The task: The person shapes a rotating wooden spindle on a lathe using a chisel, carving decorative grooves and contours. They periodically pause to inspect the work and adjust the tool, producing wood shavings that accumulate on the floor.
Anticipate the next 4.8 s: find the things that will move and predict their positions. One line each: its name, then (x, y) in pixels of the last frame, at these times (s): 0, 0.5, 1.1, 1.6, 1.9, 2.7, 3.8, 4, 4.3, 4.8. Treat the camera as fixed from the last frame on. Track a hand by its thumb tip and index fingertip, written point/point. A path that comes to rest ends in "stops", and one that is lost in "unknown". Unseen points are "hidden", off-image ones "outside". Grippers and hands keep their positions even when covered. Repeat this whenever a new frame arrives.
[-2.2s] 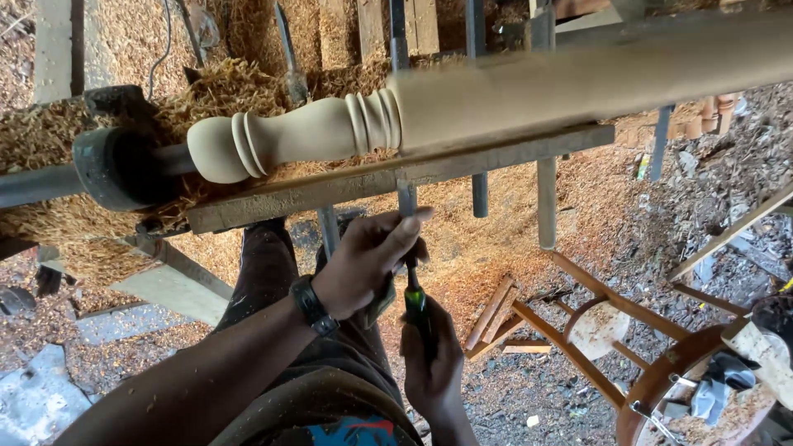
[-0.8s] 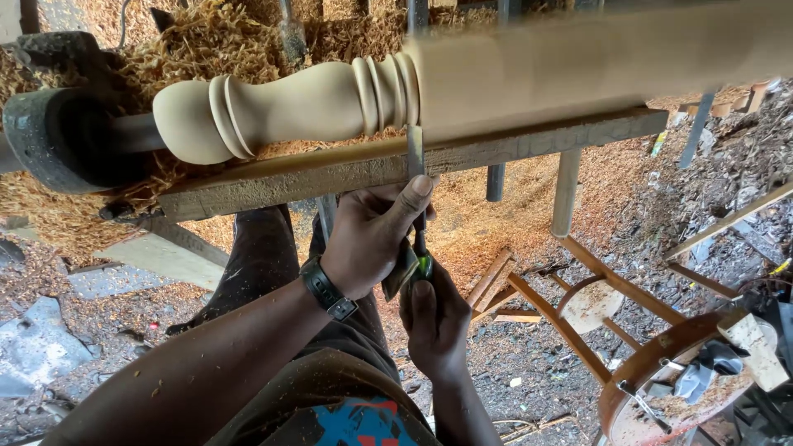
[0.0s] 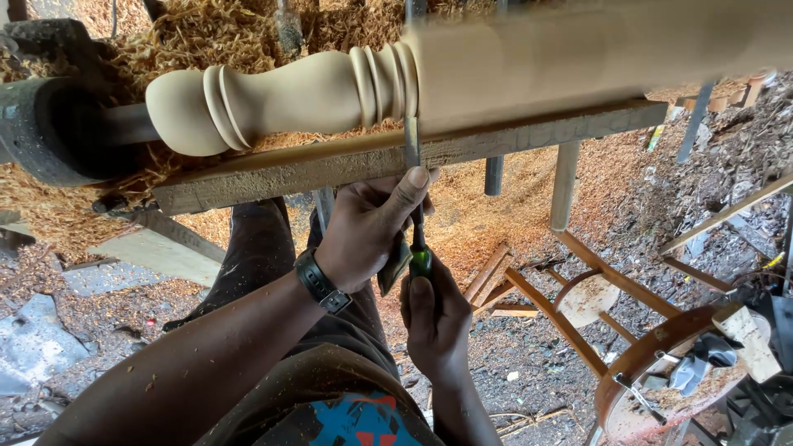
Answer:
green-handled chisel: (419, 243) (421, 252) (419, 236) (422, 238) (412, 278) (356, 33) (244, 217) stops
dark green sandpaper piece: (394, 265) (385, 284) (392, 269) (392, 270) (348, 296) (274, 308) (150, 205) (186, 123) (163, 101) (148, 41)
left hand: (421, 177)/(433, 214) (421, 207)/(436, 194) (420, 177)/(432, 201) (421, 177)/(431, 205) (376, 219)/(388, 195) (262, 307)/(270, 263) (118, 220)/(127, 217) (95, 70)/(144, 104) (103, 78)/(156, 81) (84, 28)/(142, 33)
right hand: (418, 281)/(404, 266) (428, 294)/(412, 271) (427, 276)/(406, 256) (428, 278)/(406, 270) (415, 306)/(407, 293) (348, 153)/(358, 123) (283, 244)/(301, 214) (183, 144)/(174, 133) (173, 128)/(136, 81) (168, 89)/(181, 106)

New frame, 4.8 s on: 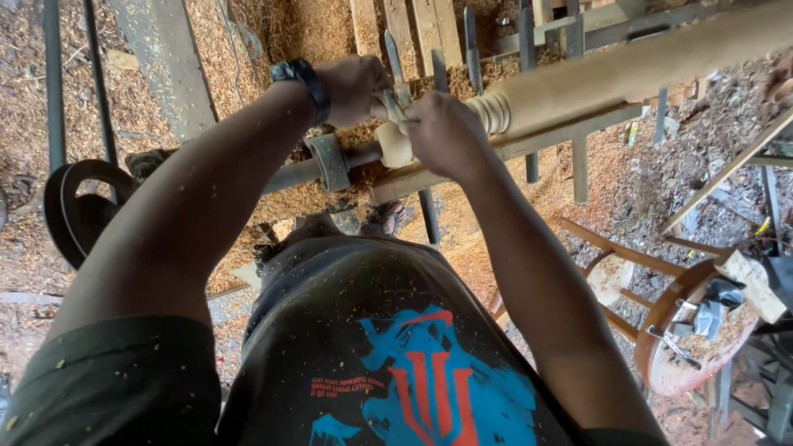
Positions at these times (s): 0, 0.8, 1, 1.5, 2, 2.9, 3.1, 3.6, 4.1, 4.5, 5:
dark green sandpaper piece: (393, 108) (385, 117) (383, 117) (383, 122) (390, 112) (383, 102) (381, 104) (380, 111) (378, 114) (373, 121) (383, 116)
left hand: (361, 107)/(382, 105) (351, 122)/(354, 132) (381, 155)/(360, 115) (373, 151)/(356, 132) (346, 110)/(371, 97) (357, 104)/(355, 97) (366, 111)/(358, 106) (352, 118)/(349, 114) (350, 126)/(343, 126) (345, 141)/(338, 127) (343, 130)/(358, 109)
right hand: (405, 129)/(408, 137) (408, 131)/(405, 143) (415, 134)/(403, 132) (412, 132)/(395, 126) (400, 131)/(403, 136) (395, 119)/(420, 127) (394, 121)/(401, 131) (404, 125)/(398, 132) (396, 134)/(389, 121) (399, 124)/(394, 125) (410, 129)/(393, 118)

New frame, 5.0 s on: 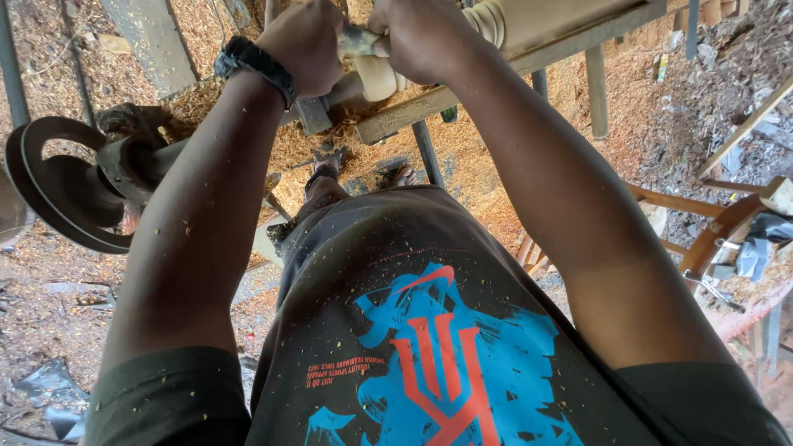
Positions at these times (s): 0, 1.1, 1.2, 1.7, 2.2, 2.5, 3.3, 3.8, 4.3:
dark green sandpaper piece: (362, 41) (359, 30) (358, 30) (356, 32) (362, 32) (353, 35) (371, 25) (508, 175) (513, 167)
tan folded sandpaper piece: hidden hidden hidden hidden hidden hidden hidden (388, 18) (374, 25)
left hand: (320, 63)/(335, 39) (332, 39)/(325, 39) (334, 42)/(327, 36) (331, 46)/(329, 46) (329, 42)/(335, 36) (319, 49)/(319, 49) (334, 34)/(364, 3) (386, 23)/(361, 59) (365, 35)/(343, 62)
right hand: (392, 51)/(372, 42) (376, 42)/(386, 57) (382, 45)/(380, 53) (385, 46)/(376, 54) (387, 49)/(378, 53) (398, 50)/(372, 54) (392, 41)/(399, 57) (506, 200)/(510, 223) (510, 191)/(507, 193)

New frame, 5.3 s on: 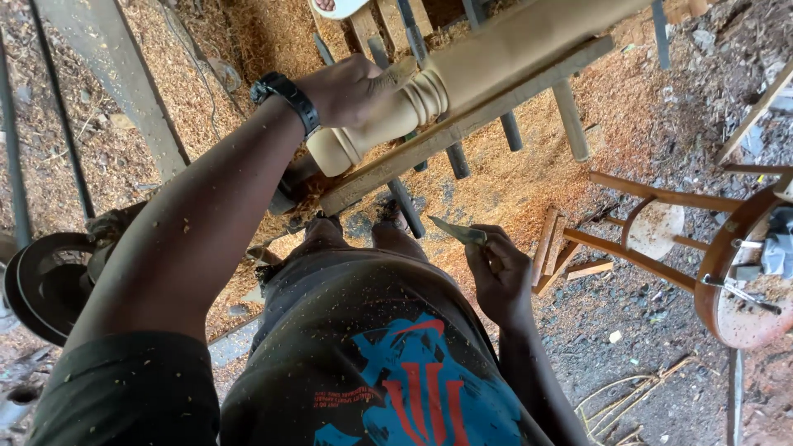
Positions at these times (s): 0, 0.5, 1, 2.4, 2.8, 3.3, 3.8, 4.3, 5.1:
tan folded sandpaper piece: (392, 78) (398, 74) (393, 75) (297, 115) (291, 119) (296, 110) (298, 108) (281, 103) (311, 94)
left hand: (399, 78)/(370, 112) (378, 89)/(362, 113) (405, 69)/(387, 103) (292, 119)/(289, 173) (296, 145)/(306, 146) (293, 115)/(326, 127) (296, 128)/(321, 146) (283, 106)/(305, 137) (316, 107)/(303, 146)
right hand: (470, 244)/(461, 242) (480, 241)/(475, 243) (467, 235)/(459, 228) (341, 137)/(342, 143) (327, 147)/(326, 150) (335, 140)/(339, 144) (332, 136)/(340, 145) (321, 127)/(308, 132) (352, 119)/(342, 113)

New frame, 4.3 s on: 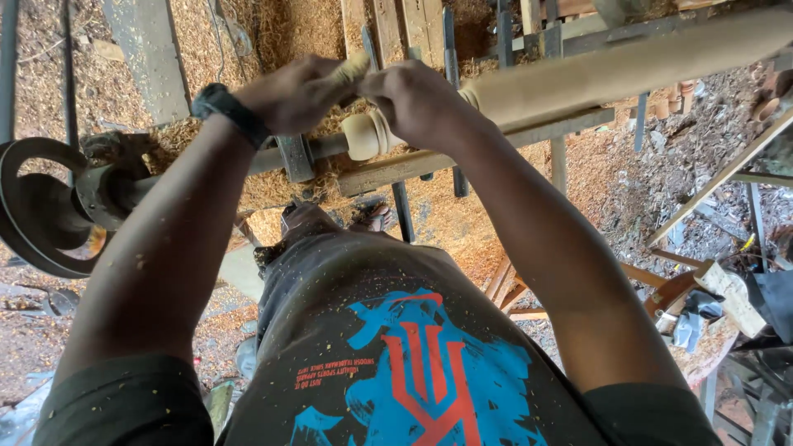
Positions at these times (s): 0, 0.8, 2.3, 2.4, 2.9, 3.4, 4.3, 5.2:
dark green sandpaper piece: hidden hidden hidden hidden hidden (427, 68) (405, 107) (404, 106)
tan folded sandpaper piece: (349, 69) (379, 70) (431, 73) (429, 69) (435, 66) (401, 69) hidden hidden
left hand: (360, 72)/(360, 108) (390, 82)/(359, 116) (440, 73)/(401, 114) (439, 73)/(400, 112) (454, 60)/(429, 103) (405, 77)/(389, 76) (397, 100)/(371, 65) (388, 90)/(366, 54)
right hand: (377, 104)/(361, 106) (406, 105)/(395, 98) (436, 104)/(423, 105) (430, 106)/(417, 105) (447, 117)/(422, 105) (436, 112)/(421, 110) (423, 137)/(394, 126) (420, 137)/(392, 128)

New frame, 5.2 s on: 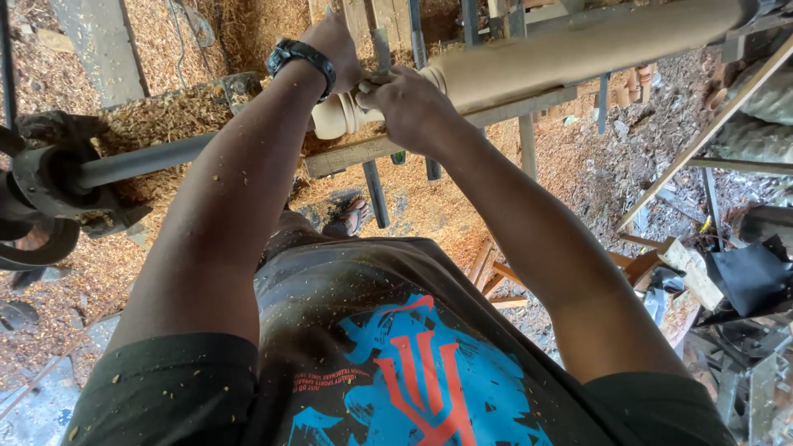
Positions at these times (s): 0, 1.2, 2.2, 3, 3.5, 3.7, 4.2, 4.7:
dark green sandpaper piece: (373, 82) (538, 116) (537, 252) (435, 239) (444, 187) (442, 179) (454, 176) (462, 199)
tan folded sandpaper piece: hidden hidden (459, 88) (354, 191) hidden hidden hidden hidden
left hand: (357, 69)/(333, 33) (428, 58)/(399, 92) (482, 85)/(411, 120) (380, 191)/(353, 182) (390, 178)/(384, 175) (402, 175)/(396, 174) (411, 176)/(412, 168) (383, 180)/(389, 167)
right hand: (391, 114)/(362, 106) (558, 131)/(551, 131) (541, 264)/(536, 257) (443, 242)/(443, 236) (433, 166)/(435, 156) (433, 164)/(432, 158) (458, 160)/(459, 160) (466, 175)/(469, 178)

